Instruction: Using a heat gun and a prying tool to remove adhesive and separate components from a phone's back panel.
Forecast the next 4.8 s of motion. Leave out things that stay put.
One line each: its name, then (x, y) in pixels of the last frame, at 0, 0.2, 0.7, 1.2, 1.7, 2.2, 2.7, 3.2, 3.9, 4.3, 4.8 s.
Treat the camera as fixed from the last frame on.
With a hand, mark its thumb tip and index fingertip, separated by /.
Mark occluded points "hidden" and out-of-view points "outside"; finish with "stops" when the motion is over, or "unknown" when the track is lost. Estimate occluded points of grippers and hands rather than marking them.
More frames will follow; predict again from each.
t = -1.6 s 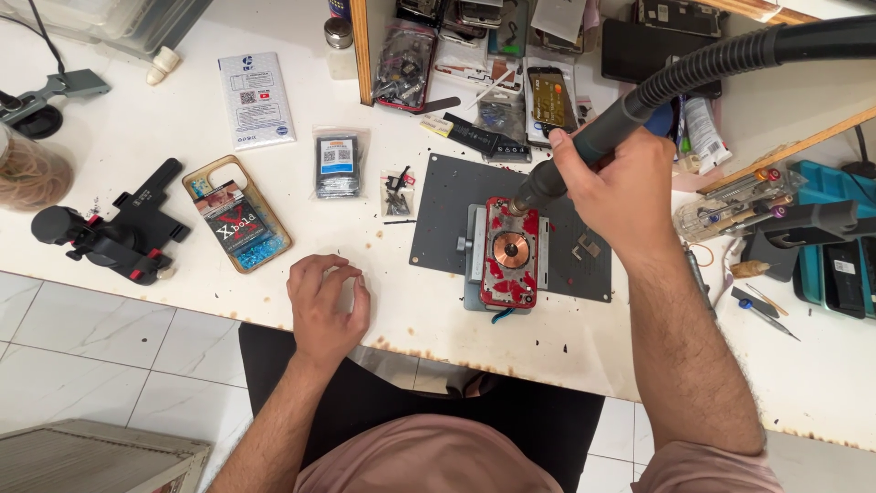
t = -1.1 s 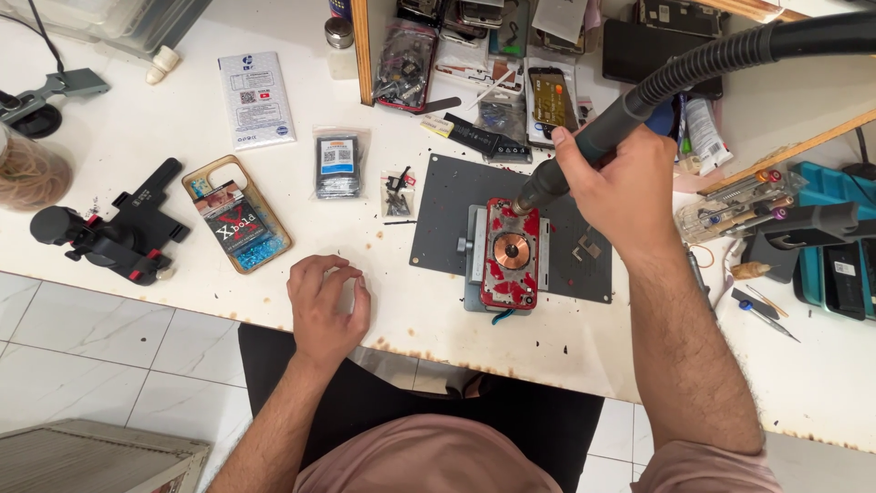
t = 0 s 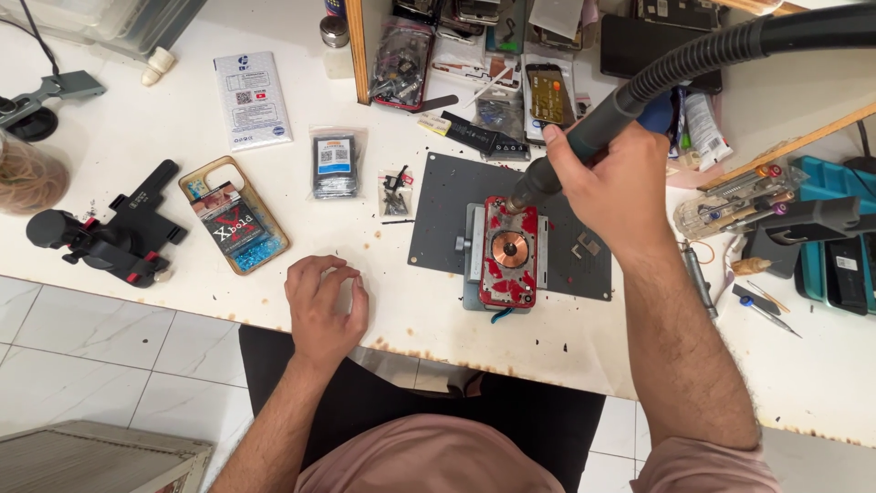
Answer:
black heat gun with hose: (586, 137) (590, 137) outside outside outside outside (834, 219) stops
thin metal prying tool: hidden hidden (646, 305) (646, 305) (646, 305) (646, 305) (642, 303) (565, 241) (531, 237) (536, 242) (538, 243)
left hand: (355, 279)/(356, 275) (355, 278)/(356, 275) (353, 277)/(354, 271) (355, 275)/(356, 269) (355, 275)/(357, 271) (357, 276)/(360, 273) (387, 274)/(389, 265) (483, 255)/(466, 227) (478, 258)/(464, 242) stops
right hand: (562, 123)/(563, 140) (562, 125)/(562, 140) outside outside outside outside (639, 317)/(645, 318) (574, 255)/(565, 233) (547, 250)/(533, 234) (550, 257)/(529, 236) (552, 256)/(527, 236)

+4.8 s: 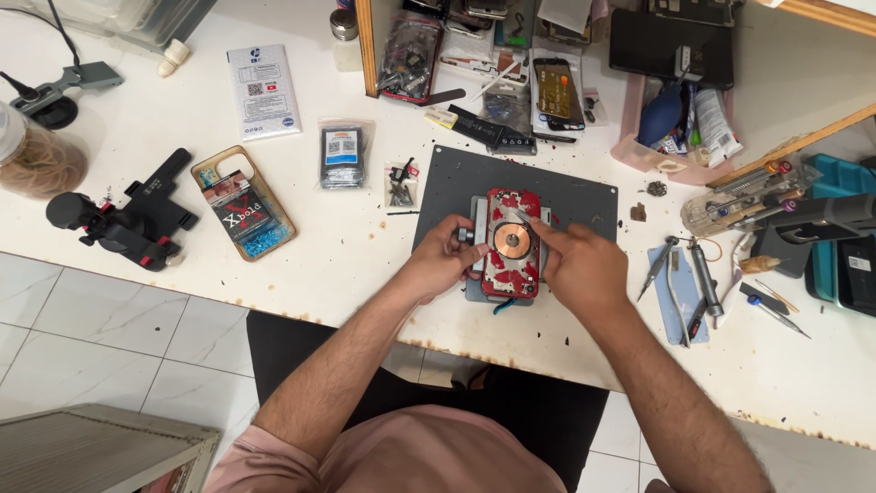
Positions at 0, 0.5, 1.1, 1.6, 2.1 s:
thin metal prying tool: (546, 233) (539, 226) (551, 228) (559, 223) (562, 221)
right hand: (560, 247)/(535, 226) (558, 237)/(539, 221) (564, 236)/(544, 222) (576, 233)/(548, 221) (572, 230)/(548, 215)

